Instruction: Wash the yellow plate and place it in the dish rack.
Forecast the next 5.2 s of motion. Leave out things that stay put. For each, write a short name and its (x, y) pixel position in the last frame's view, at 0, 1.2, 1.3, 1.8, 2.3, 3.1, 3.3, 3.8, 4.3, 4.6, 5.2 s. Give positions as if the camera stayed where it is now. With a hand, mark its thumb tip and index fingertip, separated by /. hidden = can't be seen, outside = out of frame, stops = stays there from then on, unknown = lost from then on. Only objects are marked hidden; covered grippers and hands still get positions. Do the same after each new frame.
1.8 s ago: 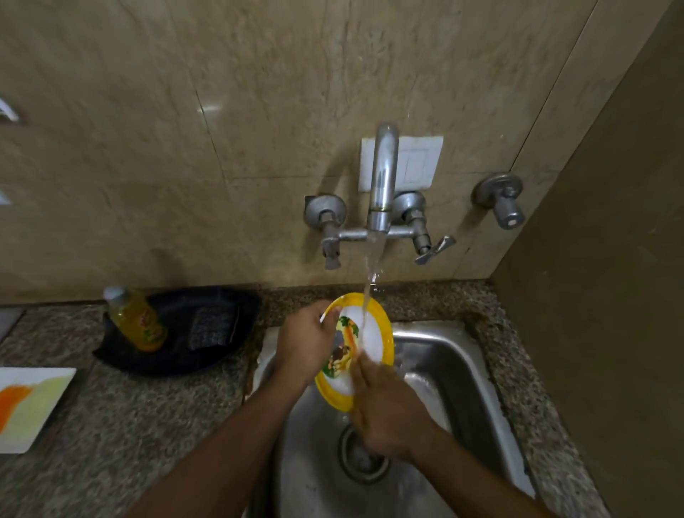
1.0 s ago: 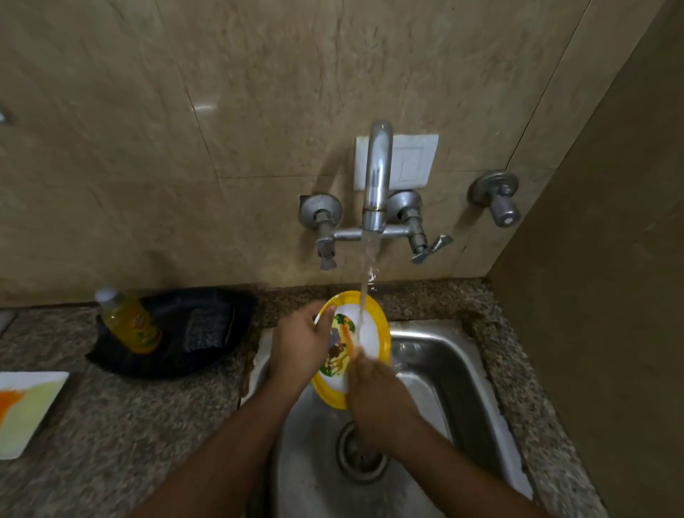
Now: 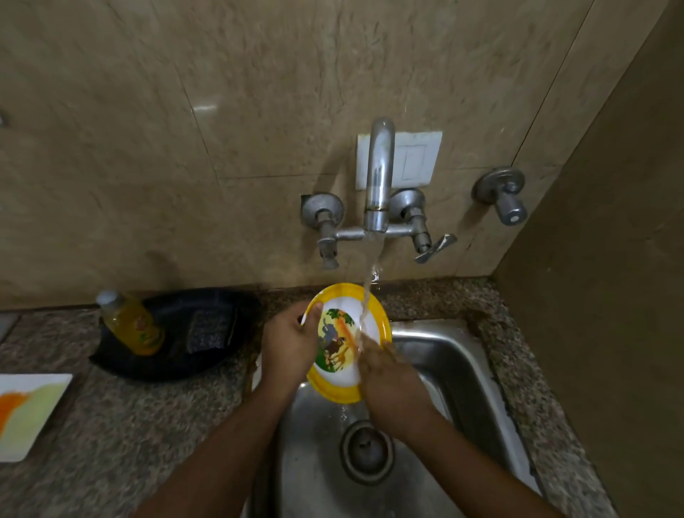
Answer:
yellow-rimmed round plate: (346, 343) (398, 316) (398, 305) (386, 328) (378, 414) (365, 422) (362, 405) (339, 388) (341, 392) (330, 380) (320, 354)
left hand: (317, 300)/(319, 306) (344, 300)/(360, 296) (346, 291)/(360, 285) (344, 293)/(349, 295) (341, 347)/(355, 357) (335, 349)/(351, 362) (328, 345)/(340, 349) (293, 341)/(306, 358) (325, 331)/(327, 354) (300, 330)/(305, 352) (281, 316)/(295, 328)
right hand: (368, 414)/(363, 362) (392, 383)/(370, 346) (413, 363)/(392, 339) (374, 385)/(363, 349) (355, 364)/(356, 345) (345, 333)/(347, 350) (368, 320)/(367, 338) (350, 338)/(363, 334) (335, 335)/(359, 345) (349, 343)/(355, 325) (343, 354)/(342, 345)

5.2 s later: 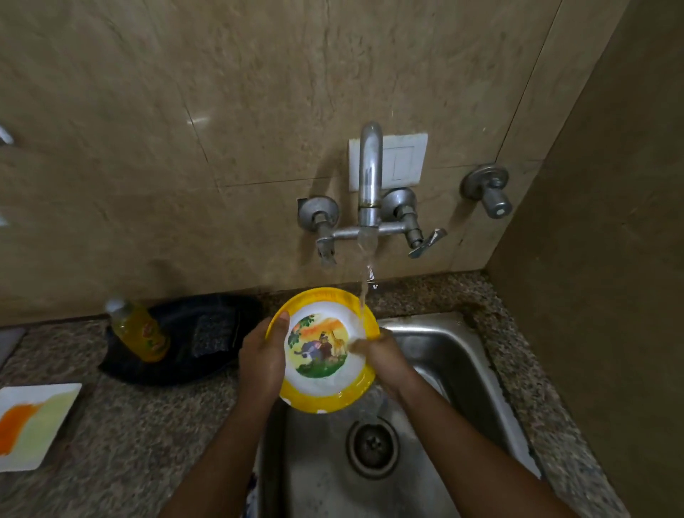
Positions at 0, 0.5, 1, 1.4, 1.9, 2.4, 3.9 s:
yellow-rimmed round plate: (323, 349) (388, 334) (410, 340) (355, 334) (348, 351) (366, 349) (355, 321)
left hand: (284, 315)/(298, 325) (345, 316)/(359, 322) (352, 308)/(355, 335) (334, 319)/(343, 320) (325, 305)/(338, 323) (341, 306)/(358, 320) (316, 327)/(328, 317)
right hand: (345, 348)/(343, 341) (410, 309)/(408, 308) (428, 326)/(429, 327) (361, 387)/(364, 332) (348, 310)/(347, 297) (354, 337)/(357, 303) (389, 324)/(397, 295)

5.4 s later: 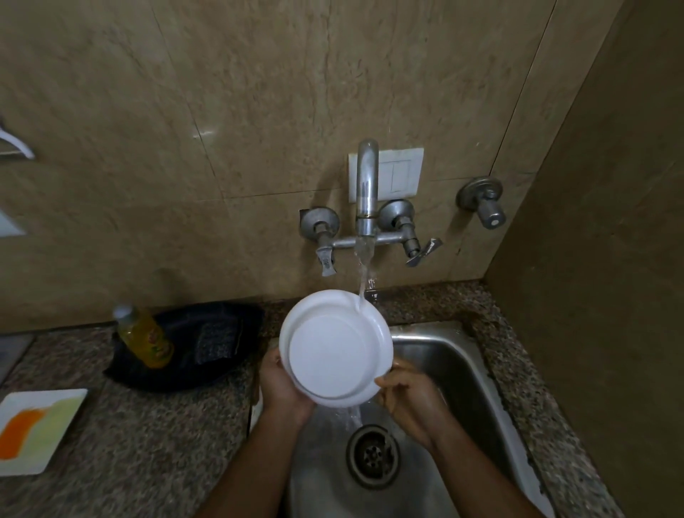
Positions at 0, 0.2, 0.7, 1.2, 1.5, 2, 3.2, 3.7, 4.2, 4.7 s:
yellow-rimmed round plate: (336, 348) (344, 353) (366, 347) (375, 341) (352, 343) (348, 358) (375, 338) (376, 358) (375, 368) (364, 363)
left hand: (289, 343)/(308, 333) (291, 337)/(313, 336) (320, 321)/(340, 330) (340, 306)/(358, 309) (307, 328)/(318, 327) (310, 326)/(330, 342) (334, 304)/(357, 315) (336, 347)/(337, 327) (333, 339)/(343, 338) (325, 342)/(330, 338)
right hand: (374, 381)/(361, 350) (383, 376)/(372, 352) (406, 360)/(393, 348) (407, 360)/(392, 349) (398, 347)/(382, 338) (348, 341)/(361, 306) (418, 333)/(401, 335) (405, 348)/(390, 334) (414, 301)/(411, 290) (406, 248)/(410, 263)

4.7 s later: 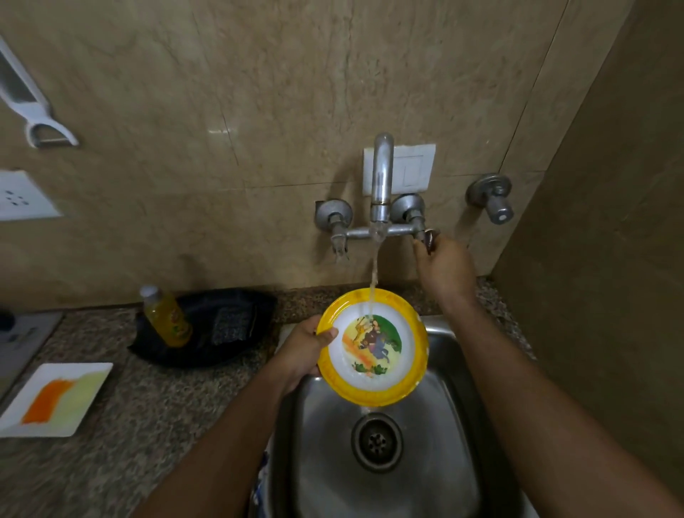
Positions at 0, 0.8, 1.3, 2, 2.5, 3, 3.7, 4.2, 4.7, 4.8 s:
yellow-rimmed round plate: (372, 347) (358, 351) (353, 368) (353, 369) (333, 361) (327, 379) (273, 396) outside outside outside
left hand: (335, 327)/(341, 323) (315, 358)/(320, 329) (304, 376)/(304, 363) (287, 397)/(294, 379) (257, 383)/(263, 362) (270, 409)/(258, 420) (205, 437)/(205, 439) outside outside outside
right hand: (415, 239)/(419, 253) (411, 365)/(392, 328) (411, 381)/(400, 356) (421, 386)/(408, 345) (404, 389)/(396, 337) (396, 408)/(372, 372) (324, 403)/(313, 379) (38, 378)/outside outside outside

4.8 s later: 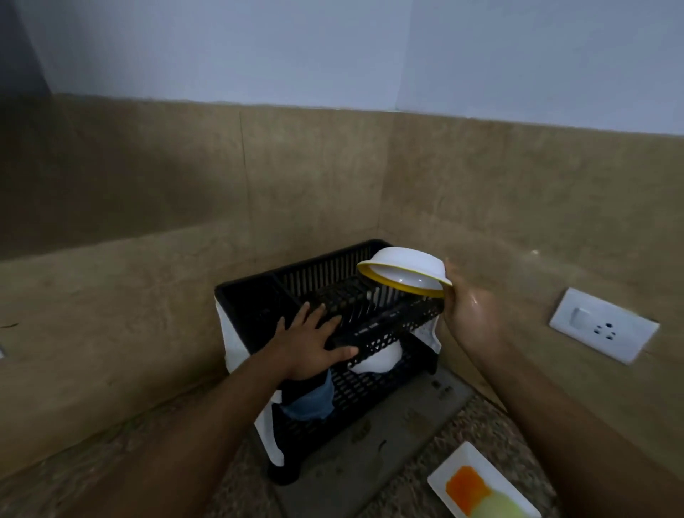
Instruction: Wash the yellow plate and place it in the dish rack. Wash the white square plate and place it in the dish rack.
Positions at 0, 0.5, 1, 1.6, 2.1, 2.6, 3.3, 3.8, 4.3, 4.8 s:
yellow-rimmed round plate: (405, 270) (360, 262) (363, 271) (370, 271) (370, 271) (370, 271) (370, 271) hidden hidden hidden
white square plate: (482, 494) (482, 494) (482, 494) (482, 494) (482, 494) (478, 501) outside outside outside outside
left hand: (355, 349)/(339, 314) (350, 349)/(342, 310) (352, 348)/(341, 313) (352, 346)/(341, 315) (434, 425)/(419, 423) (442, 474)/(438, 471) outside outside outside outside
right hand: (448, 280)/(448, 263) (395, 270)/(384, 246) (367, 273)/(386, 251) (401, 292)/(410, 282) (518, 469)/(526, 484) (526, 512)/(532, 505) outside unknown

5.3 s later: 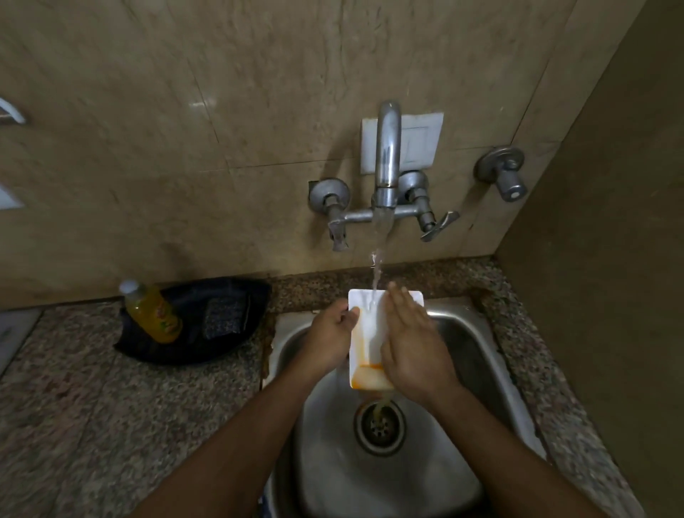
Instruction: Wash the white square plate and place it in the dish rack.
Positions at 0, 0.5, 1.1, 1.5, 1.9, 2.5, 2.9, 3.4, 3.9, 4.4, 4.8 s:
white square plate: (383, 340) (382, 324) (373, 323) (379, 336) (383, 335) (381, 332) (397, 336) stops
left hand: (360, 307)/(366, 310) (349, 297)/(357, 298) (339, 298)/(345, 292) (347, 294)/(359, 306) (350, 295)/(363, 302) (350, 289)/(365, 301) (358, 294)/(378, 306) (358, 289)/(379, 305) (356, 285)/(373, 301) (355, 292)/(372, 304) (351, 288)/(374, 309)
right hand: (388, 340)/(388, 295) (376, 368)/(370, 313) (401, 366)/(386, 328) (400, 340)/(401, 320) (355, 355)/(357, 306) (361, 354)/(353, 308) (370, 354)/(363, 303) (373, 352)/(361, 304) (369, 351)/(361, 303) (368, 345)/(361, 299) (363, 350)/(355, 301)

